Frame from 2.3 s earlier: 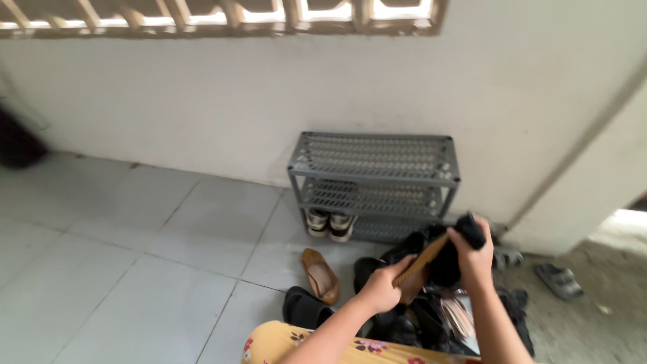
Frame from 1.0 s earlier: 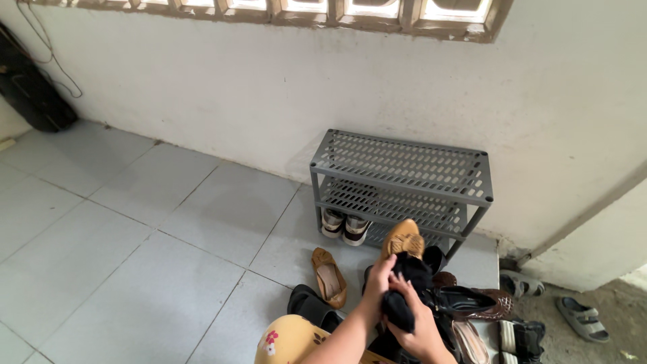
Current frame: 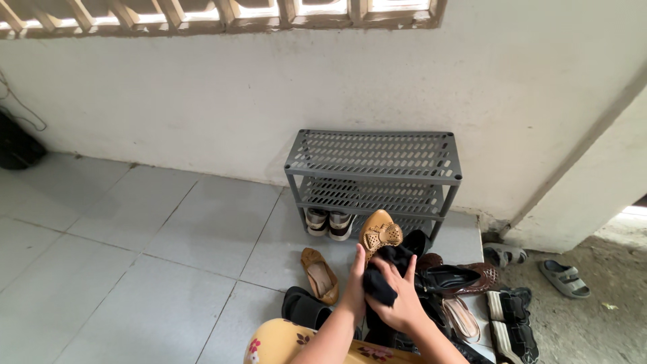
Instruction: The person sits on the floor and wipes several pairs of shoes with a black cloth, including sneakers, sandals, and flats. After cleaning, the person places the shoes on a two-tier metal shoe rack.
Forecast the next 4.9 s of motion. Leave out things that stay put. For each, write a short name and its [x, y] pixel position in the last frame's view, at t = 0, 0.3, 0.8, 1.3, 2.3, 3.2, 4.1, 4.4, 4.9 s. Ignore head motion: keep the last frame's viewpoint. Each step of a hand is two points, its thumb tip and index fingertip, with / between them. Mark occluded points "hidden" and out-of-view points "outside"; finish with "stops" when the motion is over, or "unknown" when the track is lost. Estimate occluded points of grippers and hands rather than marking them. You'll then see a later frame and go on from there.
tan flat shoe with bow: [379, 241] [380, 243] [348, 256] [396, 281] [348, 255] [395, 264] [400, 241] [416, 277] [413, 245]
black cloth: [385, 275] [387, 275] [421, 274] [420, 279] [384, 280] [456, 258] [389, 271] [475, 254] [400, 269]
left hand: [356, 248]/[385, 258] [363, 249]/[379, 246] [316, 238]/[339, 231] [388, 263]/[391, 258] [335, 247]/[337, 241] [368, 249]/[363, 231] [371, 267]/[378, 262] [391, 284]/[390, 268] [375, 271]/[375, 262]
right hand: [369, 295]/[375, 260] [373, 295]/[378, 258] [451, 260]/[438, 249] [412, 267]/[418, 243] [379, 286]/[385, 262] [452, 255]/[475, 243] [383, 273]/[395, 259] [477, 248]/[497, 250] [390, 275]/[402, 265]

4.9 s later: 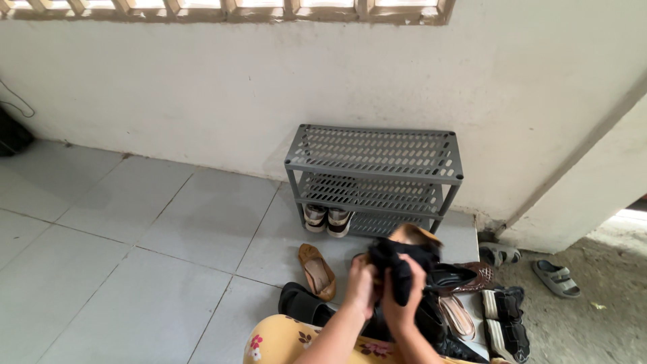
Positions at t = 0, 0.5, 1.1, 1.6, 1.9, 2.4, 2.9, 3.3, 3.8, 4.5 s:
tan flat shoe with bow: [412, 241] [394, 251] [382, 235] [395, 271] [399, 235] [392, 239] [416, 275] [410, 235] [421, 263] [434, 242]
black cloth: [399, 265] [497, 222] [387, 259] [420, 249] [400, 262] [402, 253] [449, 248] [407, 260] [480, 242] [404, 259]
left hand: [373, 266]/[373, 256] [368, 265]/[369, 251] [374, 269]/[368, 251] [388, 283]/[383, 257] [382, 277]/[378, 250] [380, 272]/[377, 250] [403, 294]/[402, 260] [385, 274]/[380, 247] [396, 289]/[397, 253] [393, 281]/[397, 258]
right hand: [390, 270]/[402, 260] [514, 215]/[521, 213] [387, 273]/[392, 251] [423, 251]/[426, 238] [403, 270]/[412, 252] [400, 272]/[407, 253] [464, 243]/[459, 239] [413, 263]/[427, 248] [510, 240]/[510, 237] [394, 281]/[391, 256]

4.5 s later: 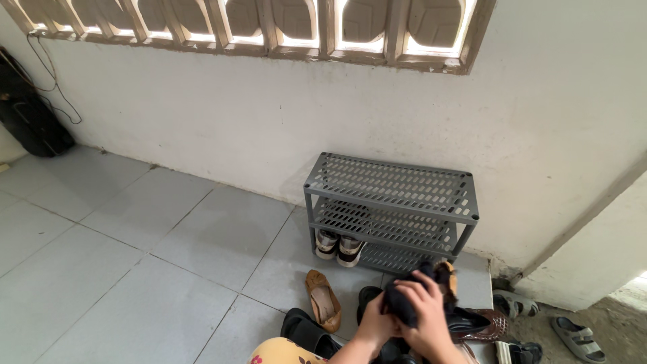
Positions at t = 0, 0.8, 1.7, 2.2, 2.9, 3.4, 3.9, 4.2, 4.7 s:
tan flat shoe with bow: [443, 281] [433, 290] [411, 296] [403, 288] [366, 278] [410, 320] [410, 309] [417, 338] [408, 311]
black cloth: [409, 293] [387, 307] [448, 291] [449, 294] [421, 305] [431, 303] [454, 298] [454, 295] [445, 294]
left hand: [398, 317]/[404, 293] [393, 312]/[400, 302] [384, 315]/[395, 288] [370, 295]/[381, 270] [357, 269]/[350, 247] [410, 304]/[418, 280] [396, 286]/[410, 279] [424, 317]/[429, 297] [407, 300]/[412, 281]
right hand: [398, 315]/[397, 288] [390, 322]/[394, 296] [460, 287]/[478, 276] [438, 289]/[465, 272] [426, 286]/[431, 279] [431, 303]/[435, 275] [454, 291]/[470, 274] [459, 292]/[469, 274] [448, 286]/[447, 273]

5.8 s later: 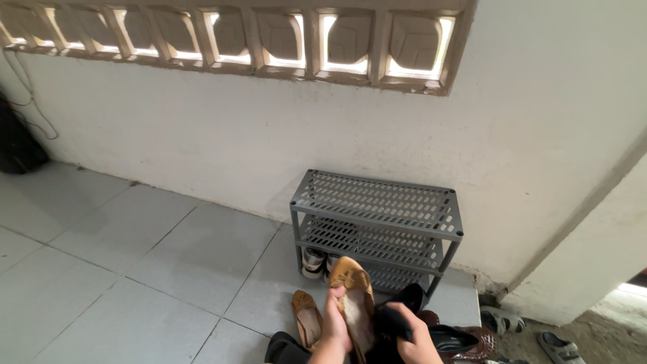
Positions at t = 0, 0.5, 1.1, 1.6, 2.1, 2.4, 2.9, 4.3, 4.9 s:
tan flat shoe with bow: [355, 306] [356, 312] [340, 305] [369, 310] [343, 280] [363, 311] [388, 321] [328, 294] [337, 291]
black cloth: [392, 324] [416, 318] [423, 326] [415, 313] [356, 333] [410, 314] [430, 304] [374, 344] [361, 322]
left hand: [340, 287]/[360, 284] [331, 291]/[354, 282] [314, 287]/[329, 280] [357, 294]/[360, 286] [325, 269]/[348, 268] [347, 282]/[360, 274] [393, 320]/[397, 297] [304, 264]/[310, 261] [325, 265]/[331, 259]
right hand: [401, 331]/[387, 306] [415, 321]/[419, 307] [432, 322]/[435, 306] [421, 319]/[431, 299] outside/[346, 332] [420, 321]/[417, 286] [434, 301]/[449, 280] [394, 343]/[367, 316] [368, 327]/[366, 294]

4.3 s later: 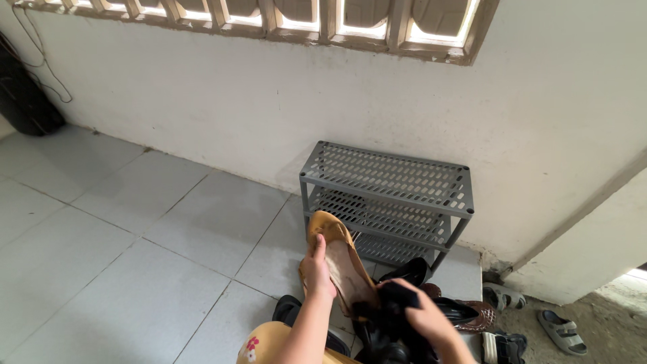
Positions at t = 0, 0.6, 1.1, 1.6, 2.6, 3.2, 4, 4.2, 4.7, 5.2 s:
tan flat shoe with bow: [342, 265] [351, 262] [366, 246] [374, 264] [383, 259] [391, 270] [386, 299] [371, 289] [329, 254] [343, 264]
black cloth: [387, 315] [375, 294] [394, 287] [439, 269] [447, 268] [404, 287] [424, 270] [391, 269] [410, 280] [384, 285]
left hand: [319, 235]/[324, 232] [340, 237]/[346, 231] [370, 261]/[381, 254] [391, 288]/[362, 247] [359, 251]/[393, 257] [382, 262]/[388, 266] [376, 262]/[389, 270] [364, 252]/[380, 254] [304, 237]/[318, 231] [333, 255]/[353, 247]
right hand: [408, 315]/[382, 289] [382, 299]/[381, 267] [388, 289]/[387, 273] [434, 267]/[464, 251] [448, 271]/[461, 250] [401, 299]/[407, 256] [416, 269]/[429, 247] [391, 281]/[402, 253] [423, 280]/[422, 263] [381, 289]/[385, 268]

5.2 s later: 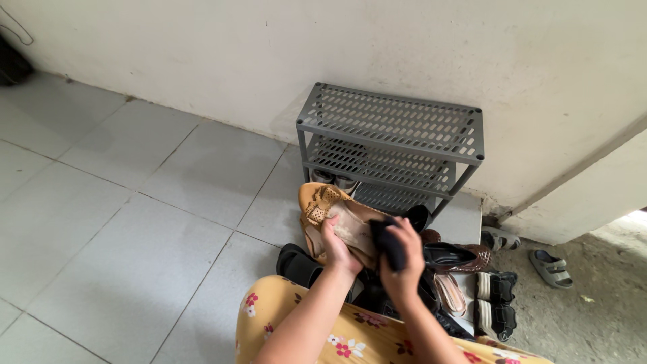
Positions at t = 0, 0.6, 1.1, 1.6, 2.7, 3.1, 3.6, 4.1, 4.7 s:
tan flat shoe with bow: [344, 224] [376, 226] [356, 229] [352, 220] [349, 229] [395, 272] [396, 265] [347, 226] [382, 231]
black cloth: [388, 246] [404, 236] [393, 246] [375, 249] [406, 234] [432, 228] [433, 227] [392, 248] [429, 227]
left hand: [334, 216]/[354, 207] [383, 237]/[372, 207] [347, 202]/[327, 186] [365, 210]/[336, 201] [333, 203]/[322, 181] [413, 271]/[418, 229] [374, 227]/[384, 223] [323, 202]/[326, 199] [364, 232]/[362, 198]
right hand: [385, 249]/[390, 229] [388, 242]/[407, 230] [391, 256]/[387, 242] [381, 254]/[376, 232] [414, 241]/[424, 219] [432, 233]/[438, 210] [424, 234]/[440, 208] [380, 256]/[382, 231] [420, 227]/[433, 223]

